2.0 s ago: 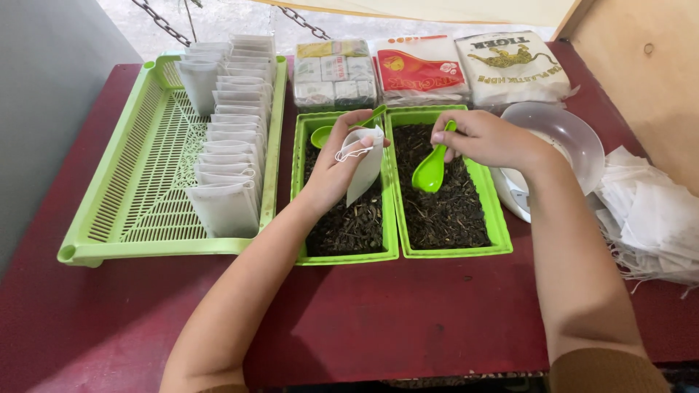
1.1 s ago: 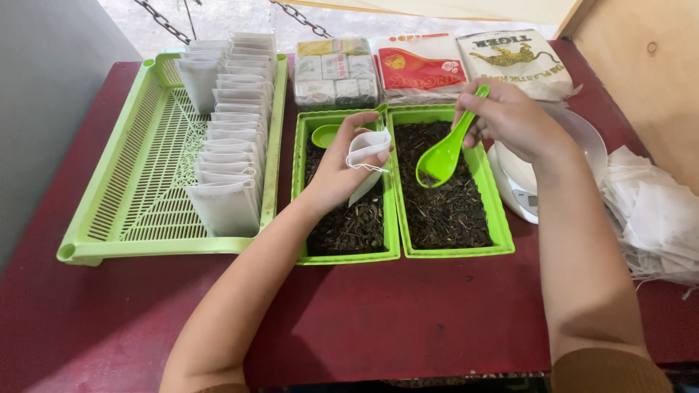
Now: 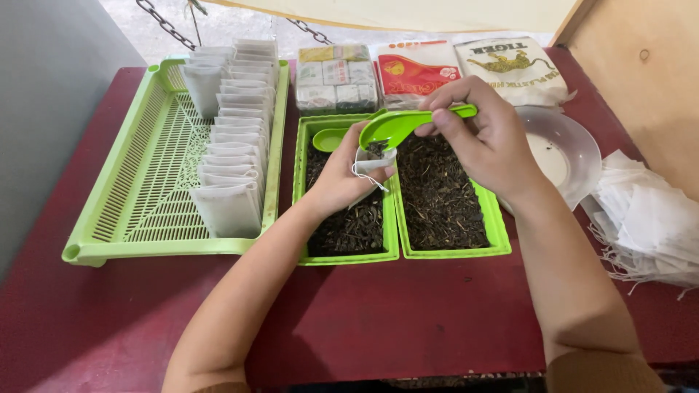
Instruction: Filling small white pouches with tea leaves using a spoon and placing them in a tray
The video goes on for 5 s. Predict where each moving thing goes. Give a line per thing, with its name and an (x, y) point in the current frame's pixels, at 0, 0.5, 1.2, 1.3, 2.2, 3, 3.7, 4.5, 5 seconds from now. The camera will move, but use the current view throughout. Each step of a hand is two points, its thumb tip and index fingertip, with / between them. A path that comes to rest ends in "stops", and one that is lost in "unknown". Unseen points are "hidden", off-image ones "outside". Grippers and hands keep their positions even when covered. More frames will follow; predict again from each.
white drawstring tea pouch: (372, 168) (373, 163) (379, 159) (381, 157) (384, 136) (386, 148) (381, 157) (380, 149) (381, 147)
green plastic spoon: (411, 121) (420, 113) (434, 127) (432, 131) (430, 118) stops
left hand: (391, 168)/(383, 131) (391, 165)/(381, 141) (387, 160)/(391, 159) (383, 155)/(390, 158) (397, 175)/(389, 149) (400, 171)/(394, 150) (389, 181)/(389, 156) (391, 177)/(387, 154) (393, 185)/(383, 155)
right hand: (436, 111)/(433, 108) (441, 114)/(444, 108) (451, 105)/(462, 99) (444, 123)/(460, 99) (400, 169)/(395, 159) (399, 166)/(389, 153) (394, 179)/(384, 168) (395, 172)/(389, 159) (395, 170)/(398, 164)

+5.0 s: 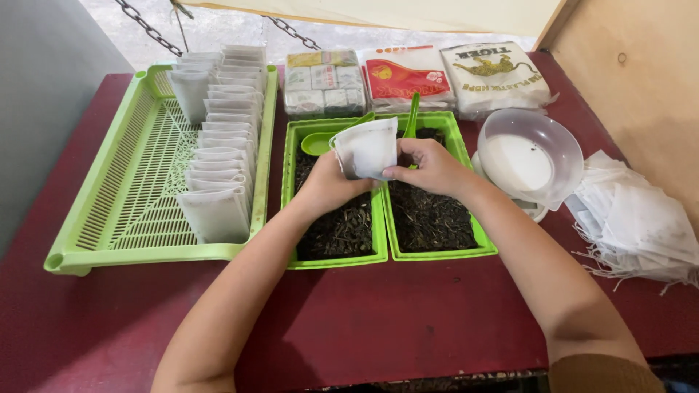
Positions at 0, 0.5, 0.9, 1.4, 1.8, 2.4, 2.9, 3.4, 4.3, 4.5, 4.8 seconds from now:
white drawstring tea pouch: (367, 148) (365, 147) (370, 148) (373, 143) (379, 141) (377, 138) (380, 137) (383, 136) (382, 134) (380, 133) (384, 141)
left hand: (381, 185)/(370, 157) (381, 185)/(373, 160) (382, 180)/(376, 160) (378, 168)/(370, 157) stops

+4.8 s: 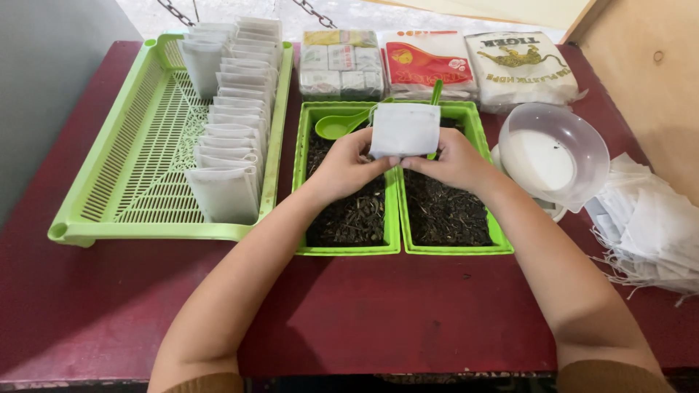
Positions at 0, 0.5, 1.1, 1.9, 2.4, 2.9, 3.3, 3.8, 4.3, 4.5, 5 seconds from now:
left hand: (397, 159)/(392, 146) (396, 160)/(389, 145) (387, 152)/(382, 141) (385, 149)/(396, 123) (385, 152)/(394, 116) (384, 158)/(392, 126) (380, 152)/(388, 123) (383, 154)/(385, 125) stops
right hand: (401, 162)/(397, 147) (402, 158)/(397, 142) (409, 145)/(404, 139) (406, 152)/(402, 142) (404, 153)/(401, 137) (405, 153)/(404, 138) (404, 154)/(400, 138) (402, 157)/(399, 142) (402, 157)/(400, 135) (404, 157)/(404, 134) (408, 153)/(406, 129)

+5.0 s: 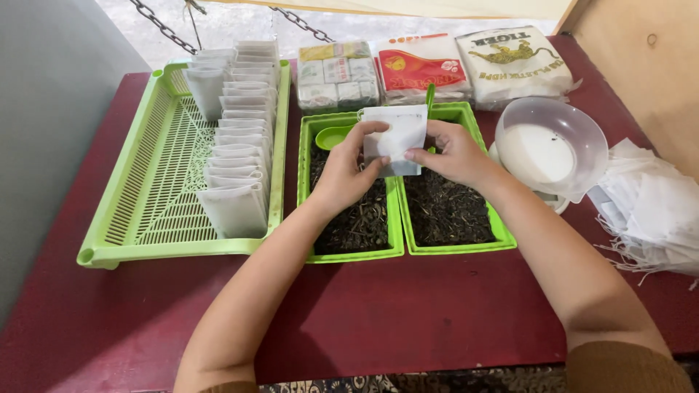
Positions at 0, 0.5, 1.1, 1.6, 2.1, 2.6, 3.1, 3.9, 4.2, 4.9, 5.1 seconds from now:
white drawstring tea pouch: (394, 139) (405, 150) (545, 116) (566, 128) (552, 133) (544, 142) (551, 124) (456, 104) (429, 101) (394, 110) (378, 118)
left hand: (385, 160)/(385, 127) (388, 174)/(395, 125) (516, 137)/(553, 74) (551, 126)/(583, 82) (535, 130)/(551, 102) (533, 139)/(537, 117) (544, 128)/(541, 81) (453, 106)/(451, 99) (425, 102)/(424, 91) (390, 111)/(390, 97) (373, 123)/(368, 91)
right hand: (406, 156)/(402, 132) (423, 144)/(414, 112) (565, 117)/(557, 90) (584, 118)/(573, 93) (591, 121)/(587, 95) (564, 128)/(561, 116) (587, 109)/(578, 111) (549, 204)/(578, 155) (549, 204)/(580, 155) (549, 125)/(545, 87) (470, 138)/(466, 96)

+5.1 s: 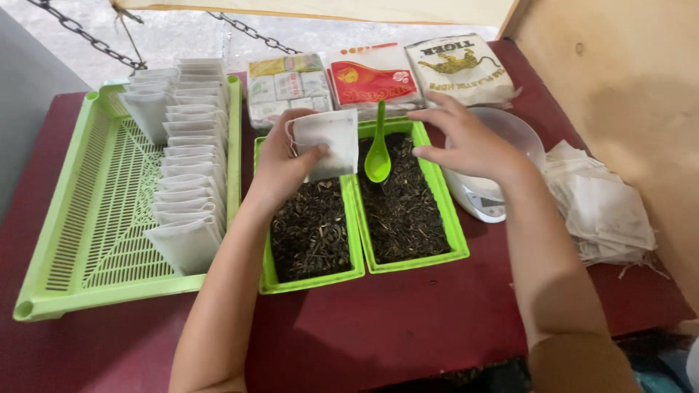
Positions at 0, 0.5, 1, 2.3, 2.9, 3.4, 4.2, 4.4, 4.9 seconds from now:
white drawstring tea pouch: (327, 144) (334, 155) (329, 157) (335, 169) (344, 179) (353, 179) (347, 183) (348, 183) (350, 169)
green plastic spoon: (378, 146) (379, 149) (387, 169) (400, 177) (420, 143) (409, 130) (394, 135) (391, 138) (378, 143)
left hand: (321, 150)/(314, 118) (325, 150)/(325, 108) (326, 148)/(316, 113) (336, 173)/(320, 168) (337, 169)/(338, 167) (345, 169)/(346, 170) (342, 166)/(343, 160) stops
right hand: (416, 160)/(410, 119) (364, 130)/(368, 111) (398, 154)/(383, 136) (406, 148)/(402, 159) (460, 92)/(440, 107) (465, 91)/(443, 103) (433, 121)/(421, 122) (428, 125)/(416, 129) (395, 154)/(385, 144)

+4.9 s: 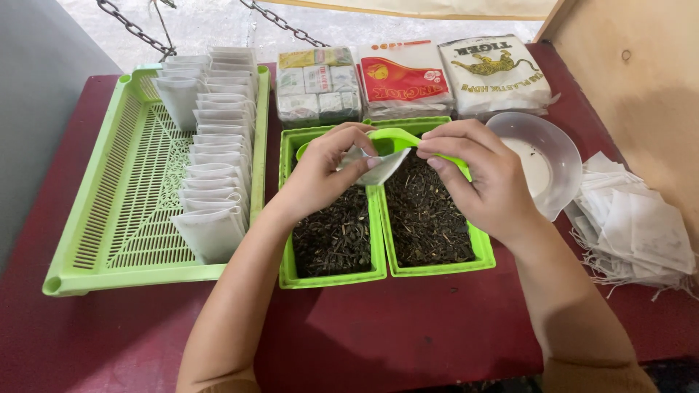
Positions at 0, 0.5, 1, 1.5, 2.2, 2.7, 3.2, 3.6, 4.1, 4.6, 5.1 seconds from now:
white drawstring tea pouch: (380, 168) (381, 168) (373, 170) (370, 171) (378, 175) (379, 180) (375, 181) (377, 180) (377, 178) (379, 186) (376, 186)
green plastic spoon: (415, 143) (421, 135) (424, 155) (427, 173) (449, 128) (437, 134) (432, 134) (433, 132) (434, 133) (433, 135) (423, 141)
right hand: (431, 156)/(421, 145) (449, 144)/(437, 139) (434, 145)/(429, 142) (441, 144)/(434, 147) (500, 97)/(491, 97) (478, 112)/(475, 111) (482, 110)/(475, 110) (478, 113)/(471, 112) (478, 112)/(472, 109) (476, 114)/(470, 114) (443, 146)/(443, 140)

